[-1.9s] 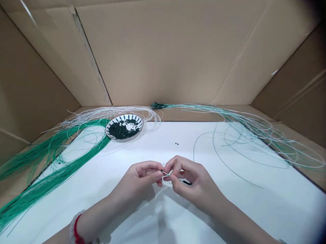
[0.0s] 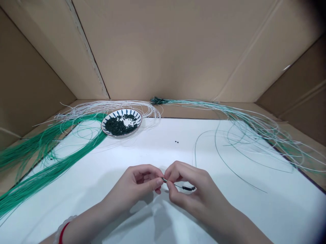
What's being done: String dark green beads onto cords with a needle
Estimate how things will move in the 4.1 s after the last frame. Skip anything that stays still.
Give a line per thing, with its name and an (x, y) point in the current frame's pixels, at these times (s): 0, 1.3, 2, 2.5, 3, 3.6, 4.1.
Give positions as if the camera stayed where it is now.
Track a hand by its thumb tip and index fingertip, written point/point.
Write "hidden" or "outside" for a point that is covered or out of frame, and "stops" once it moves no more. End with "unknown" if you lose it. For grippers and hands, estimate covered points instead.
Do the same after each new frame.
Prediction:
thin beading cord with needle tip and dark green beads: (179, 186) (179, 186) (170, 179) (170, 176) (171, 177) (173, 181) (174, 185)
left hand: (168, 180)/(164, 185) (166, 181)/(166, 186) (161, 178)/(164, 181) (162, 177)/(162, 180) (162, 175)/(161, 181) (162, 175)/(162, 180) (160, 172)/(159, 180)
right hand: (168, 186)/(175, 194) (169, 187)/(174, 194) (164, 177)/(164, 189) (162, 179)/(166, 184) (164, 177)/(165, 185) (160, 184)/(166, 186) (171, 188)/(179, 196)

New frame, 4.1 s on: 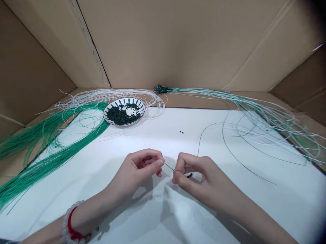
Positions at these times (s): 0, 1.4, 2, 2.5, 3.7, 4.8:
thin beading cord with needle tip and dark green beads: (179, 174) (186, 168) (185, 169) stops
left hand: (165, 161)/(164, 168) (168, 170)/(165, 164) (168, 168)/(166, 162) (170, 168)/(166, 163) (167, 165)/(168, 169) (169, 166)/(169, 165)
right hand: (176, 176)/(184, 184) (174, 167)/(171, 173) (173, 168)/(167, 172) (173, 168)/(164, 166) (170, 166)/(164, 172) (170, 167)/(165, 174)

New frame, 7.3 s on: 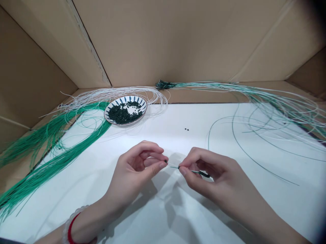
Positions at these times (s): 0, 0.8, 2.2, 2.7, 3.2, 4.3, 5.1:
pinch of small dark green beads: (166, 161) (166, 162) (169, 169) (170, 171) stops
left hand: (166, 162)/(163, 155) (167, 164)/(169, 159) (168, 169)/(175, 167) (165, 170)/(174, 166) (166, 171)/(173, 166) (163, 173)/(173, 164) (163, 172)/(172, 163)
right hand: (182, 169)/(186, 179) (182, 171)/(187, 179) (182, 173)/(185, 182) (182, 174)/(187, 182) (183, 175)/(187, 183) (178, 173)/(187, 179) (177, 176)/(186, 182)

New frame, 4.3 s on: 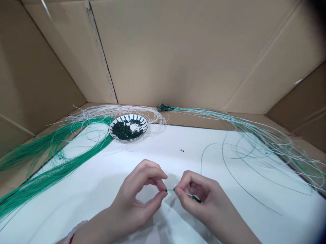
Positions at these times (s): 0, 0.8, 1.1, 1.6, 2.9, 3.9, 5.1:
thin beading cord with needle tip and dark green beads: (184, 194) (185, 196) (182, 196) (180, 189) (209, 160) (186, 192) (183, 191)
pinch of small dark green beads: (166, 190) (166, 190) (166, 192) (169, 185) hidden (173, 184) (173, 184)
left hand: (160, 191)/(170, 182) (160, 190)/(169, 181) (157, 192)/(170, 190) (166, 184)/(169, 190) (186, 150)/(186, 145) (176, 185)/(173, 180) (178, 186)/(175, 183)
right hand: (174, 192)/(181, 199) (173, 195)/(180, 201) (168, 191)/(174, 203) (170, 185)/(173, 197) (203, 142)/(199, 141) (178, 192)/(190, 197) (176, 191)/(186, 197)

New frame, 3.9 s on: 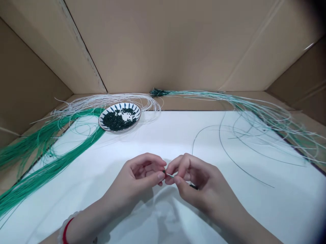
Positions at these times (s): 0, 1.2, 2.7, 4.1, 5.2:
thin beading cord with needle tip and dark green beads: (178, 179) (176, 178) (171, 172) (171, 188) (179, 187)
pinch of small dark green beads: (165, 173) (165, 173) (164, 172) (163, 182) (165, 184)
left hand: (168, 173)/(165, 168) (170, 173)/(166, 171) (169, 174)/(166, 168) (163, 178)/(162, 159) (163, 183)/(167, 168)
right hand: (171, 180)/(182, 185) (169, 178)/(179, 184) (166, 173)/(172, 181) (165, 189)/(186, 197) (167, 180)/(177, 190)

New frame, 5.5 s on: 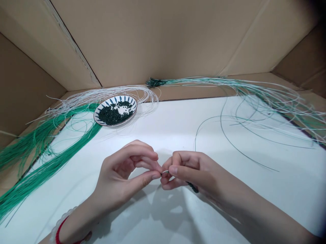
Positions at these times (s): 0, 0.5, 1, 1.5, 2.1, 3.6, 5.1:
thin beading cord with needle tip and dark green beads: (178, 176) (172, 174) (170, 173) (170, 173) (170, 169) (161, 163) (155, 140)
pinch of small dark green beads: (161, 174) (162, 170) (164, 171) (165, 172) (163, 168) hidden (141, 137)
left hand: (158, 174)/(161, 160) (158, 174)/(164, 160) (163, 174)/(164, 166) (161, 173)/(163, 166) (159, 169)/(165, 167) (165, 162)/(163, 170) (125, 136)/(125, 137)
right hand: (165, 168)/(175, 178) (163, 171)/(176, 180) (166, 173)/(177, 179) (165, 171)/(176, 179) (158, 175)/(170, 176) (158, 167)/(168, 172) (174, 148)/(173, 152)

